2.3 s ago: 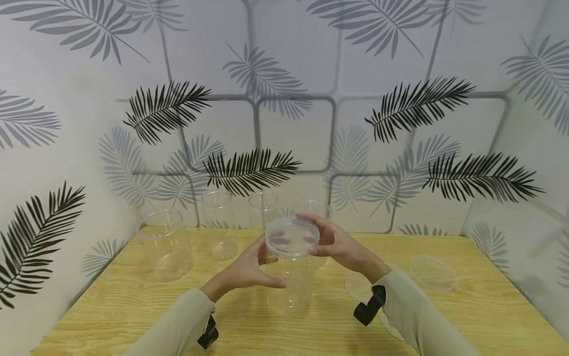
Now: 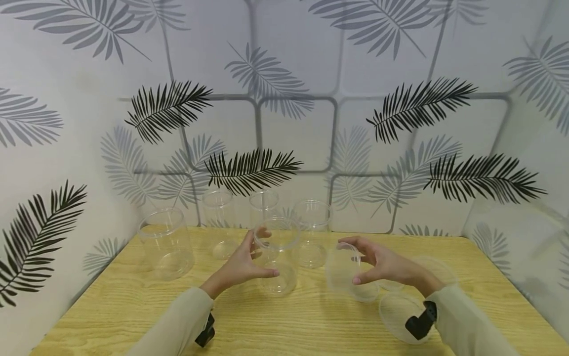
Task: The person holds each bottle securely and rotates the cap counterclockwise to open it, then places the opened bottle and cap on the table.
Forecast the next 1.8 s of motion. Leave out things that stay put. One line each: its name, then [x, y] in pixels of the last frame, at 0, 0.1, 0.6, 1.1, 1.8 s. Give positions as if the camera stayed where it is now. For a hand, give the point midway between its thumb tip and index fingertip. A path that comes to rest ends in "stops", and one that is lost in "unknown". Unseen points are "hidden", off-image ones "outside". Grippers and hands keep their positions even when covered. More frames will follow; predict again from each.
round clear plastic lid: [343, 268] [343, 274] [343, 291] [335, 300] [330, 317]
right hand: [343, 252] [341, 257] [336, 273] [324, 287] [317, 307]

